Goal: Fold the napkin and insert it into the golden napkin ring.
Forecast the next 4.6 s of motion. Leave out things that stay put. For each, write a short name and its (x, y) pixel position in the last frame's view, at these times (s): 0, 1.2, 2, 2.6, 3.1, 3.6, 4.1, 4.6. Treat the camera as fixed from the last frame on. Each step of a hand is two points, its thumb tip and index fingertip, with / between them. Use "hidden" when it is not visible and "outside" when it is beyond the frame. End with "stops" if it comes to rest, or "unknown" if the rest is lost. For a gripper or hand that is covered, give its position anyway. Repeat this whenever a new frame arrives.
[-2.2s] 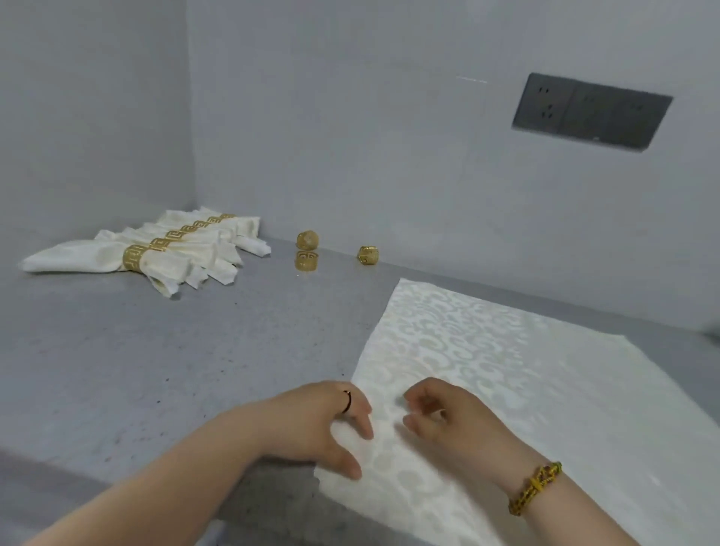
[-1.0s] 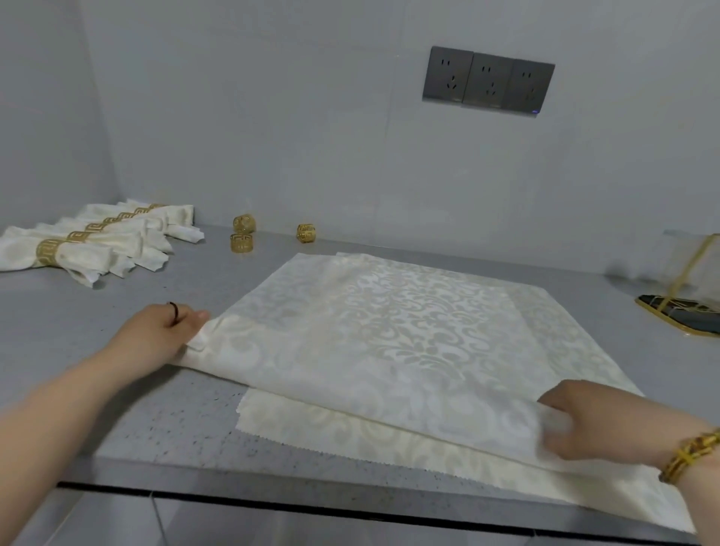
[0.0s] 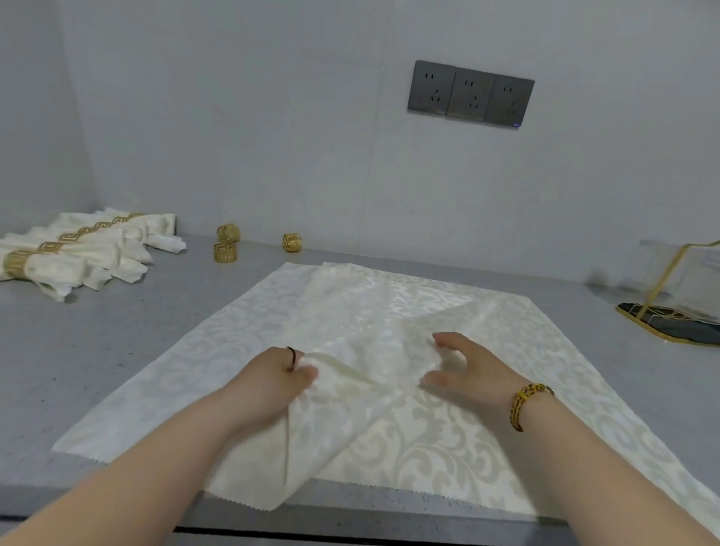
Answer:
cream patterned cloth napkin: (298, 349) (314, 349) (337, 383) (374, 383) (359, 384) (355, 379) stops
left hand: (311, 360)/(295, 383) (268, 313)/(280, 322) (305, 289)/(298, 296) (358, 349)/(347, 311) (355, 350)/(340, 319) (341, 354)/(334, 321) (340, 351)/(335, 318) (352, 346)/(338, 318)
right hand: (419, 374)/(425, 332) (420, 305)/(432, 316) (426, 328)/(441, 333) (465, 356)/(491, 361) (395, 344)/(391, 318) (365, 304)/(377, 312) (372, 287)/(378, 276) (379, 286)/(376, 280)

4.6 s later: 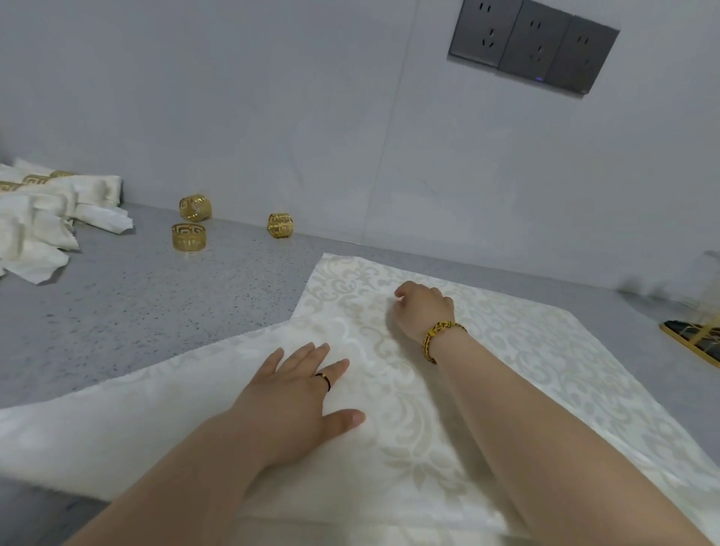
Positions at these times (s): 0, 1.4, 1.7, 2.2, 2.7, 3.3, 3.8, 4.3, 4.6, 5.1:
cream patterned cloth napkin: (371, 428) (424, 473) (435, 525) (386, 438) (376, 434) (380, 439) (381, 444) (382, 428) (380, 430) (391, 445)
left hand: (382, 413)/(351, 348) outside outside/(379, 420) (371, 461)/(369, 363) (367, 434)/(378, 359) (372, 444)/(379, 362) (393, 422)/(377, 353) (391, 318)/(382, 300) (390, 318)/(383, 310) (380, 311)/(393, 324)
right hand: (402, 299)/(395, 288) outside outside/(491, 499) (419, 322)/(409, 311) (381, 299)/(399, 312) (397, 305)/(401, 304) (401, 323)/(396, 325) (401, 318)/(403, 332) (392, 324)/(394, 308) (418, 329)/(397, 332)

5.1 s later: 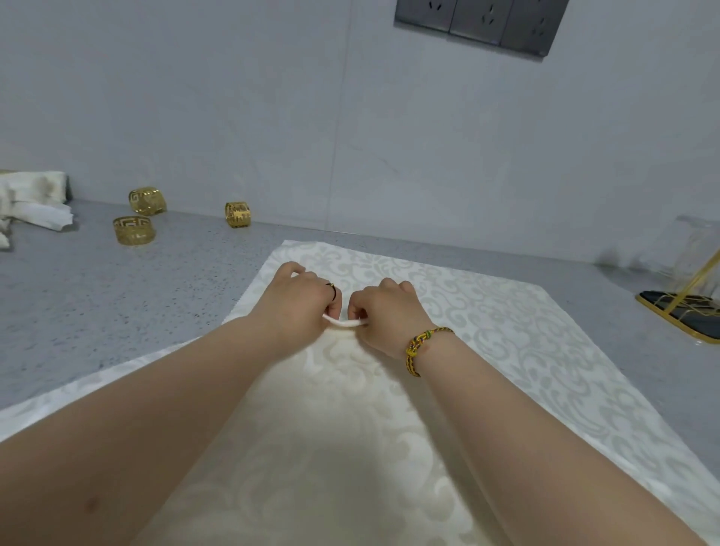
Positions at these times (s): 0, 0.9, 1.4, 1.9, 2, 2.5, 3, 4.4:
cream patterned cloth napkin: (338, 433) (333, 437) (338, 457) (330, 454) (328, 448) (330, 461) (325, 466) (324, 477)
left hand: (326, 295)/(340, 307) (325, 329)/(323, 318) (302, 326)/(330, 335) (320, 356)/(321, 334) (321, 361)/(323, 327) (322, 349)/(327, 355) (309, 386)/(302, 396) (289, 438)/(299, 382)
right hand: (367, 312)/(345, 316) (353, 333)/(350, 324) (367, 346)/(345, 346) (354, 368)/(351, 345) (354, 367)/(351, 337) (374, 363)/(365, 373) (365, 398)/(384, 412) (365, 452)/(360, 409)

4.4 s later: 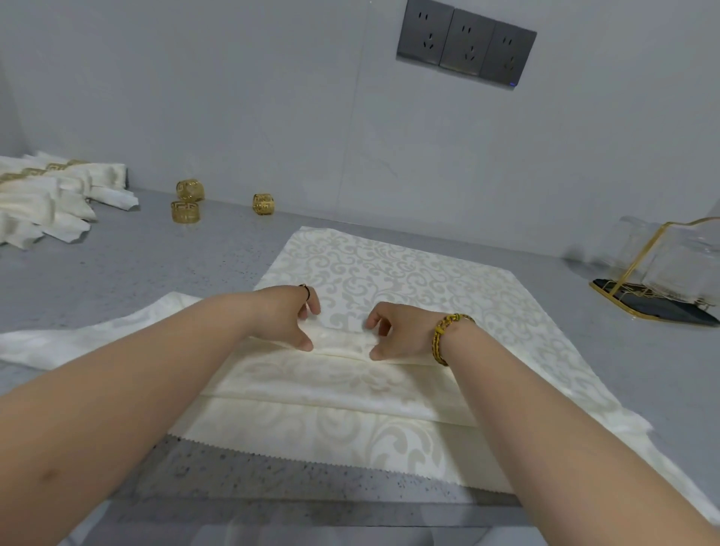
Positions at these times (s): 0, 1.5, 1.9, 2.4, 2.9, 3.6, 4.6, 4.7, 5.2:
cream patterned cloth napkin: (338, 371) (336, 388) (331, 402) (320, 403) (317, 404) (302, 382) (334, 388) (340, 390) (352, 390)
left hand: (315, 344)/(320, 314) (312, 356)/(309, 368) (298, 410)/(301, 397) (315, 392)/(307, 344) (299, 409)/(275, 338) (221, 366)/(203, 358) (362, 351)/(313, 348) (364, 325)/(340, 376) (311, 357)/(324, 353)
right hand: (365, 353)/(362, 331) (390, 395)/(380, 386) (375, 410)/(374, 412) (339, 384)/(354, 363) (376, 365)/(374, 338) (268, 380)/(238, 369) (330, 379)/(330, 350) (318, 424)/(327, 340) (372, 366)/(368, 376)

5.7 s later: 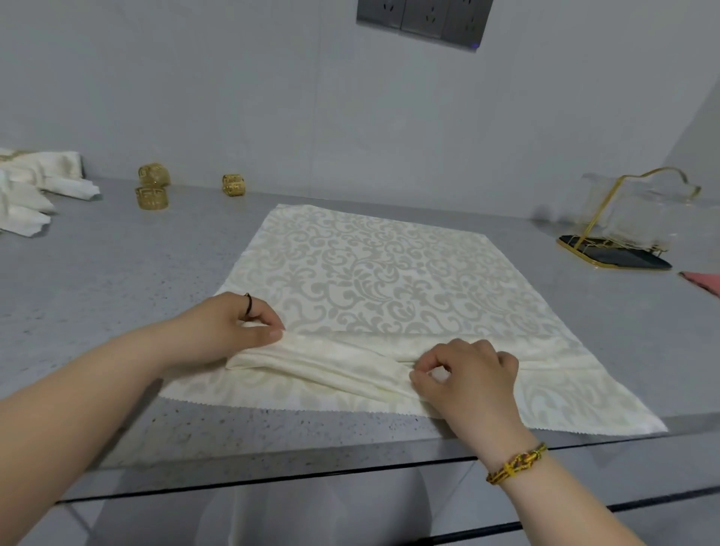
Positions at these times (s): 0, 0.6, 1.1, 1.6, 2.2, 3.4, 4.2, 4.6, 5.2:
cream patterned cloth napkin: (366, 360) (387, 360) (383, 364) (389, 348) (340, 356) (279, 349) (315, 356) (312, 352) (310, 344)
left hand: (287, 331)/(291, 332) (368, 347)/(390, 320) (363, 352)/(409, 327) (361, 363)/(396, 348) (316, 382)/(313, 311) (105, 297)/(119, 272) (291, 358)/(321, 304) (310, 355)/(325, 301) (315, 331)/(325, 317)
right hand: (411, 355)/(411, 360) (399, 348)/(394, 333) (393, 353)/(408, 353) (375, 309)/(389, 327) (350, 269)/(341, 309) (323, 329)/(322, 330) (338, 335)/(324, 333) (310, 363)/(304, 323) (321, 343)/(322, 336)

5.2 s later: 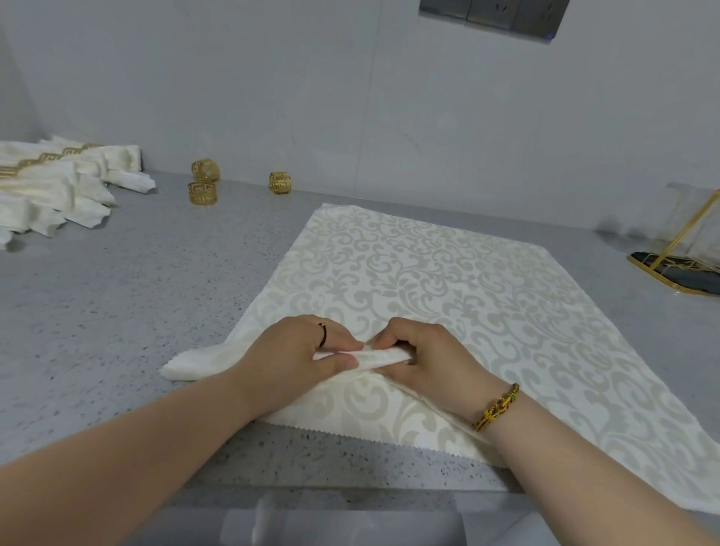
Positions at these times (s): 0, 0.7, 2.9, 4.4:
cream patterned cloth napkin: (354, 362) (351, 362) (208, 247) (289, 258)
golden napkin ring: (280, 182) (280, 182) (288, 174) (421, 275)
left hand: (361, 349)/(372, 334) (379, 363)/(374, 335) (225, 248)/(220, 245) (298, 259)/(297, 257)
right hand: (367, 362)/(368, 355) (354, 374)/(373, 362) (301, 177)/(295, 179) (407, 274)/(426, 236)

